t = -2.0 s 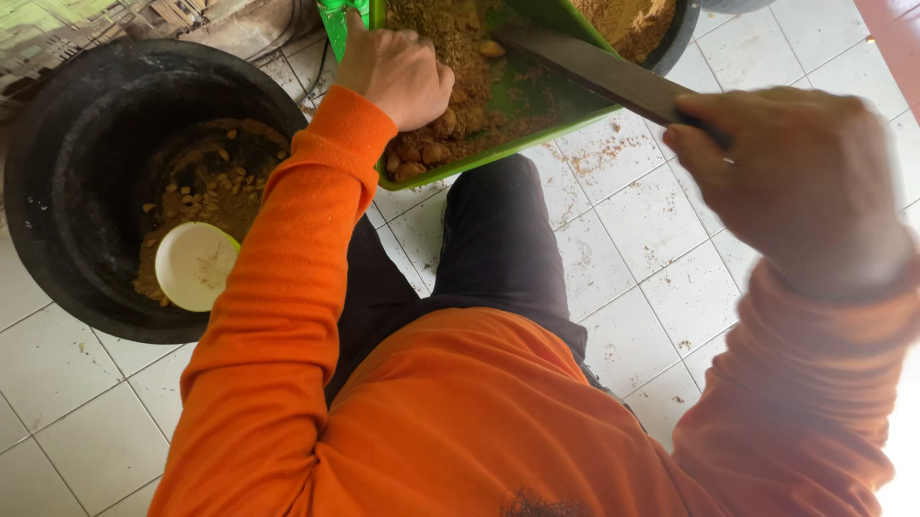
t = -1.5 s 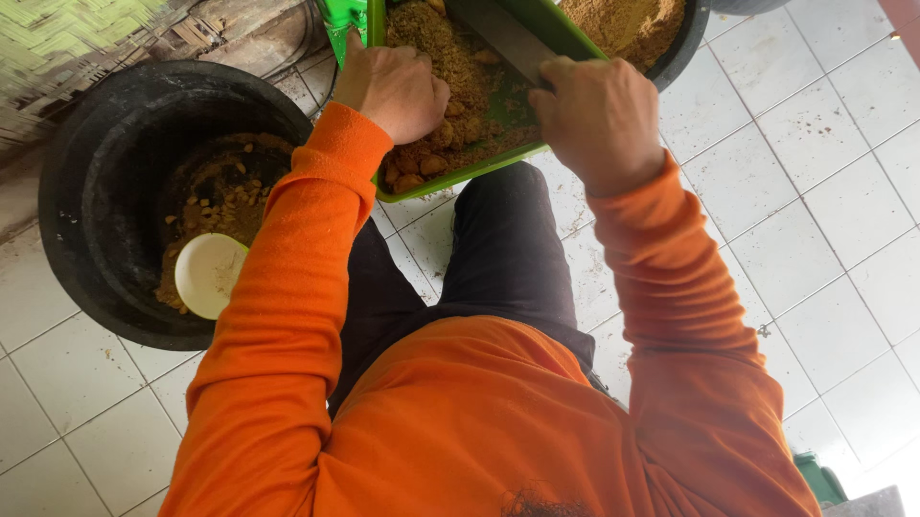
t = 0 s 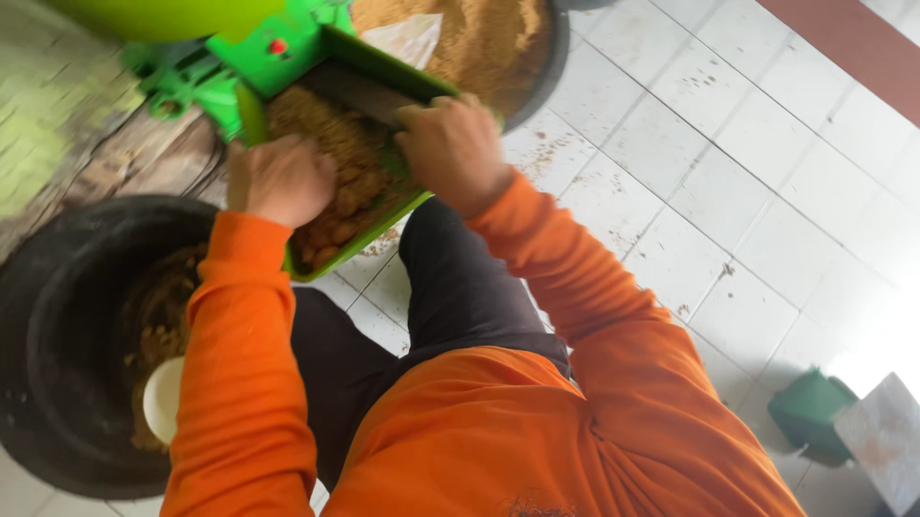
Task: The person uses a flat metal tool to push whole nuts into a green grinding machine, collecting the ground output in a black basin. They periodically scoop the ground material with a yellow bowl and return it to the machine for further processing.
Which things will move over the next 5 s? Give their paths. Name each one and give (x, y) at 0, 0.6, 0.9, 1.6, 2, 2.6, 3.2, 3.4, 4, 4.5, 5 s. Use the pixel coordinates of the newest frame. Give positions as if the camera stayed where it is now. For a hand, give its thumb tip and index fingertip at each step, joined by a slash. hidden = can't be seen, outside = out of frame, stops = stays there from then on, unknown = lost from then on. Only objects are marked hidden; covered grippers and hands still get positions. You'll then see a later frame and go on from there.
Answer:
long flat metal tool: (374, 101) (370, 97) (412, 125) (362, 117) (351, 111) (538, 119) (351, 118) (342, 121) (368, 124) (353, 127) (344, 124)
left hand: (324, 153)/(309, 164) (318, 156)/(306, 162) (309, 162)/(298, 173) (306, 162)/(291, 194) (309, 163)/(290, 196) (308, 159)/(291, 197) (307, 164)/(291, 205) (312, 166)/(290, 206) (313, 164)/(293, 201) (312, 164)/(296, 195) (314, 166)/(293, 202)
right hand: (400, 137)/(408, 123) (402, 130)/(405, 107) (485, 154)/(484, 129) (409, 155)/(409, 134) (387, 147)/(388, 123) (584, 124)/(579, 103) (395, 156)/(394, 137) (383, 156)/(379, 130) (416, 149)/(420, 131) (400, 153)/(396, 136) (387, 157)/(383, 134)

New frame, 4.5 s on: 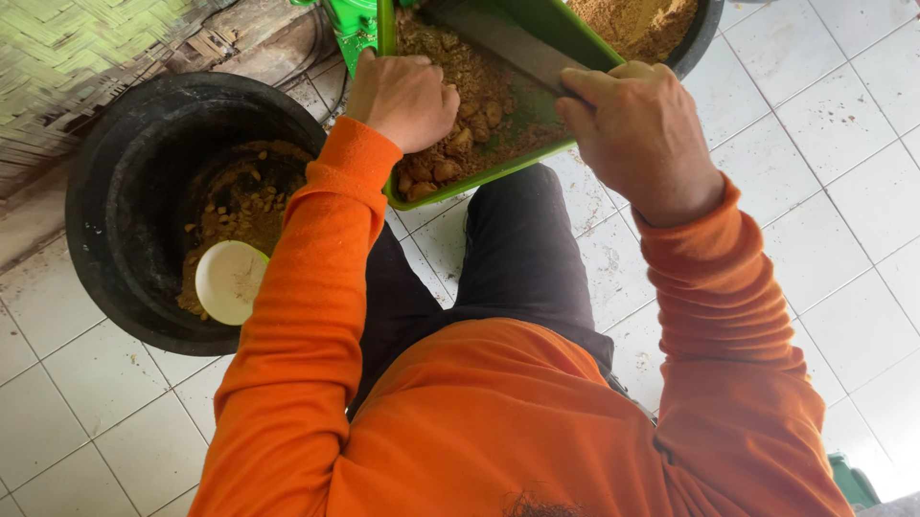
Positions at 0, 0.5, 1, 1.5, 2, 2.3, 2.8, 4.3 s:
long flat metal tool: (525, 53) (510, 47) (528, 49) (513, 39) (646, 92) (565, 92) (498, 58) (502, 40)
left hand: (446, 82)/(418, 111) (448, 86)/(414, 118) (448, 85)/(417, 116) (452, 88)/(416, 117) (457, 65)/(450, 27) (458, 106)/(451, 66) (455, 113)/(436, 70) (465, 122)/(430, 72)
right hand: (565, 97)/(564, 76) (540, 98)/(545, 71) (561, 104)/(568, 74) (544, 85)/(551, 64) (713, 139)/(723, 101) (618, 133)/(627, 106) (535, 121)/(541, 98) (539, 91)/(545, 65)

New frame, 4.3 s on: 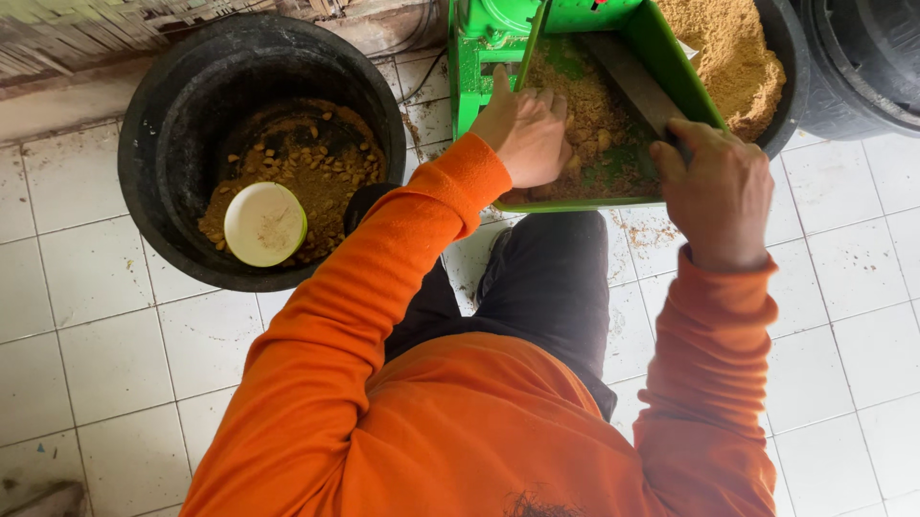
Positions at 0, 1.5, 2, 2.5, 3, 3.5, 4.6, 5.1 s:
long flat metal tool: (640, 86) (721, 155) (642, 89) (712, 134) (685, 121) (638, 93) (653, 102) (649, 92)
left hand: (565, 149)/(546, 92) (558, 145)/(554, 99) (556, 146)/(544, 110) (551, 139)/(549, 97) (554, 141)/(548, 101) (555, 144)/(549, 105) (556, 151)/(568, 102) (557, 157)/(569, 105)
right hand: (658, 144)/(671, 121) (780, 224)/(792, 205) (649, 143)/(662, 121) (773, 203)/(781, 185) (725, 177)/(734, 167) (653, 153)/(665, 134) (670, 167)/(680, 148) (658, 148)/(670, 124)

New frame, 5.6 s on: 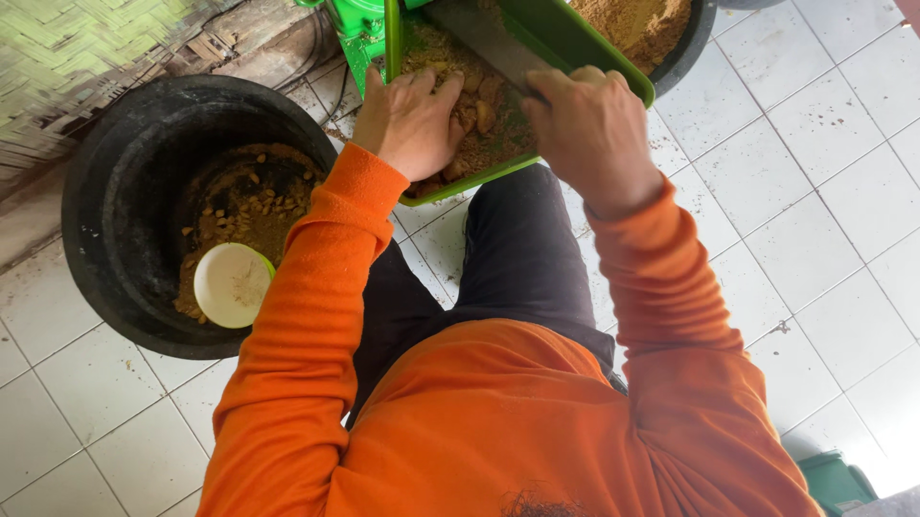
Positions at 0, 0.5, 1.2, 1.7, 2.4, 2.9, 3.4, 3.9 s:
long flat metal tool: (496, 46) (585, 77) (502, 37) (513, 56) (599, 67) (607, 67) (582, 82) (542, 50)
right hand: (531, 100)/(534, 76) (647, 139)/(653, 118) (533, 89)/(540, 58) (556, 104)/(567, 89) (706, 85)/(691, 84) (698, 90)/(691, 87) (672, 133)/(680, 120) (584, 109)/(592, 86)

